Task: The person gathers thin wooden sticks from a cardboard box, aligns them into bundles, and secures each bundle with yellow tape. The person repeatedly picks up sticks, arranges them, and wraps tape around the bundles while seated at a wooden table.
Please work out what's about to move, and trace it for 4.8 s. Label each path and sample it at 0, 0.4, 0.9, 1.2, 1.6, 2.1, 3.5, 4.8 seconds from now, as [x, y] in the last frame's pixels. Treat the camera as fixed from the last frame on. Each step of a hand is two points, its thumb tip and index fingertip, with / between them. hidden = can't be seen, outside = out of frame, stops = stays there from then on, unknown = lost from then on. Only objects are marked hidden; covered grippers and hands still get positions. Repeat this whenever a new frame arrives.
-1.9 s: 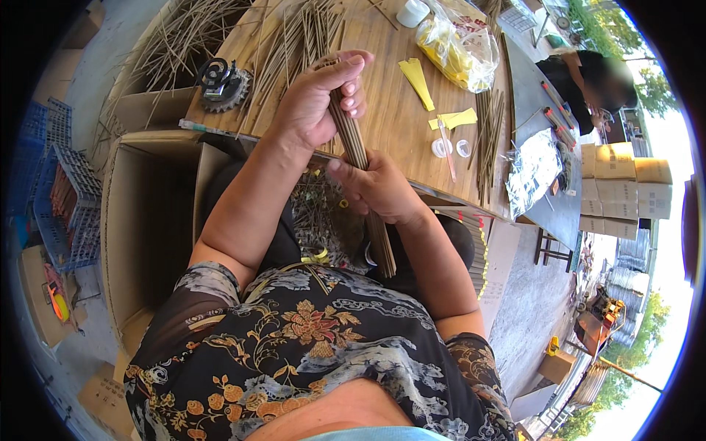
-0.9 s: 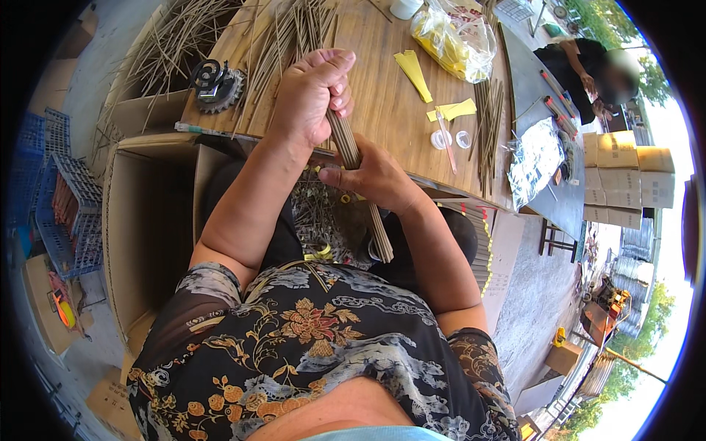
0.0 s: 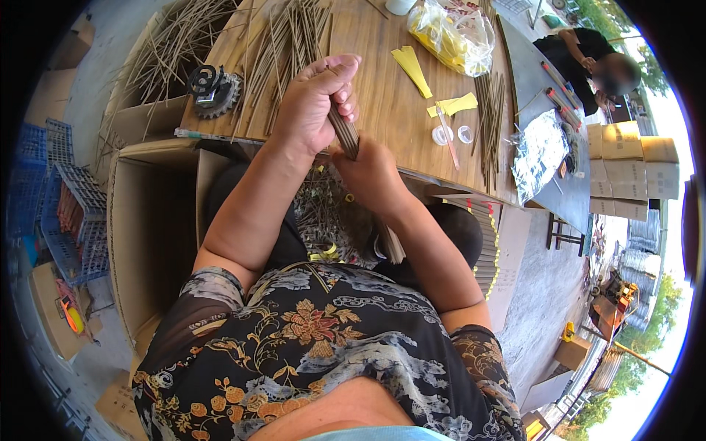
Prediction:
bundle of thin wooden sticks: [350, 146] [348, 143] [351, 143] [363, 132] [357, 150] [518, 46] [409, 123] [534, 158]
left hand: [350, 59]/[360, 62] [345, 56]/[351, 61] [339, 55]/[355, 50] [339, 68]/[361, 66] [374, 86]/[382, 84] [582, 92]/[569, 33] [477, 28]/[464, 28] [582, 228]/[583, 168]
right hand: [331, 157]/[344, 158] [332, 151]/[348, 147] [335, 148]/[345, 148] [351, 141]/[361, 135] [340, 159]/[339, 148] [410, 63]/[426, 41] [383, 119]/[390, 122] [410, 190]/[432, 137]

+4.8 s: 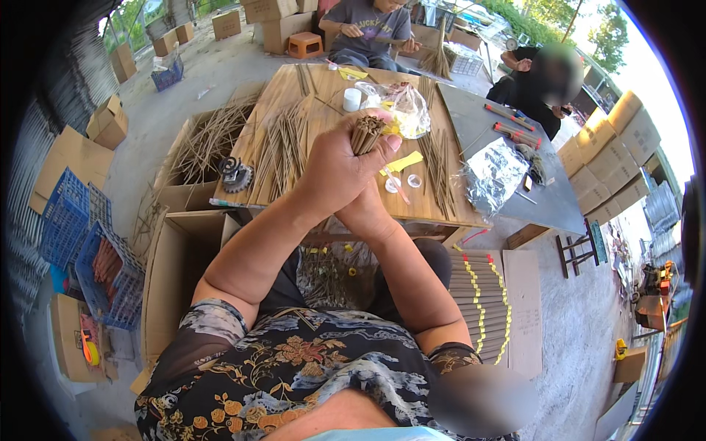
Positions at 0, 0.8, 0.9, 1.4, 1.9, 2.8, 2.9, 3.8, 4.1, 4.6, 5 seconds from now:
bundle of thin wooden sticks: [366, 135] [355, 219] [290, 269] [290, 284] [290, 283] [258, 249] [256, 251] [252, 243] [259, 247] [269, 263] [271, 269]
yellow paper strip: hidden hidden hidden hidden hidden [349, 152] [349, 155] [325, 191] [311, 224] [315, 225] [337, 232]
left hand: [396, 141]/[386, 119] [376, 236]/[381, 212] [364, 240]/[368, 229] [341, 222]/[347, 241] [325, 230]/[332, 253] [283, 208]/[289, 227] [282, 209]/[288, 228] [266, 186]/[286, 188] [276, 181]/[296, 190] [300, 202]/[312, 219] [305, 210]/[316, 222]
right hand: [325, 184]/[328, 155] [365, 198]/[371, 202] [364, 202]/[368, 207] [354, 218]/[346, 217] [332, 238]/[329, 230] [354, 163]/[357, 165] [355, 169]/[358, 171] [331, 192]/[333, 194] [314, 226]/[315, 225] [324, 236]/[325, 229] [335, 239]/[332, 233]

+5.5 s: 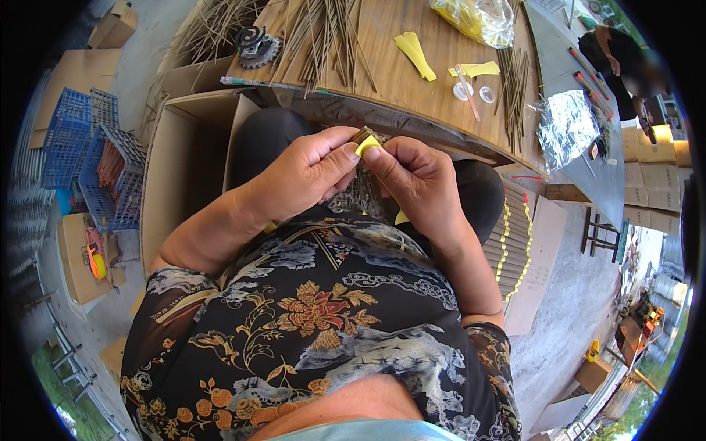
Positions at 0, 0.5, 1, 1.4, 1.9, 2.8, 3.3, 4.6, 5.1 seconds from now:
bundle of thin wooden sticks: [320, 193] [337, 178] [350, 172] [355, 164] [384, 155] [368, 209] [373, 211] [359, 201] [388, 147]
yellow paper strip: [368, 146] [369, 146] [373, 143] [374, 140] [369, 125] [389, 166] [390, 166] [403, 202] [403, 151]
left hand: [357, 145]/[373, 146] [350, 144]/[371, 137] [358, 139]/[378, 154] [358, 137]/[377, 145] [375, 161]/[384, 130] [392, 177]/[389, 145] [399, 188]/[403, 156] [392, 161]/[399, 187] [394, 131]/[395, 97]
right hand: [370, 156]/[374, 173] [369, 151]/[375, 172] [372, 154]/[377, 172] [376, 145]/[398, 145] [386, 169]/[384, 176] [398, 199]/[388, 178] [405, 194]/[395, 186] [409, 194]/[401, 182] [422, 188]/[437, 133]

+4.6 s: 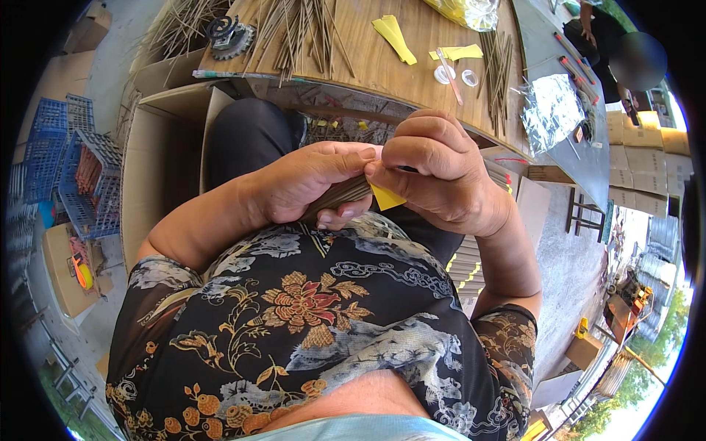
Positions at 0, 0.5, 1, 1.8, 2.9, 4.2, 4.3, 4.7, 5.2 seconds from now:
bundle of thin wooden sticks: [340, 195] [368, 138] [401, 143] [374, 186] [397, 213] [394, 97] [391, 100] [383, 114] [379, 119]
yellow paper strip: [386, 195] [385, 141] [404, 137] [411, 158] [446, 172] [413, 22] [412, 22] [404, 22] [388, 15]
pale pink glue spatula: [450, 76] [450, 76] [450, 76] [450, 76] [450, 76] [461, 59] [450, 62] [431, 66] [414, 53]
left hand: [373, 151]/[381, 178] [375, 121]/[374, 83] [396, 125]/[403, 124] [400, 126]/[417, 147] [455, 178]/[443, 192] [395, 9]/[413, 28] [391, 9]/[411, 27] [383, 7]/[412, 26] outside/[408, 20]
right hand: [392, 185]/[383, 174] [407, 181]/[420, 120] [403, 152]/[410, 151] [410, 178]/[425, 171] [428, 211]/[456, 155] [465, 104]/[455, 94] [457, 108]/[447, 97] [437, 119]/[438, 98] [418, 115]/[436, 84]

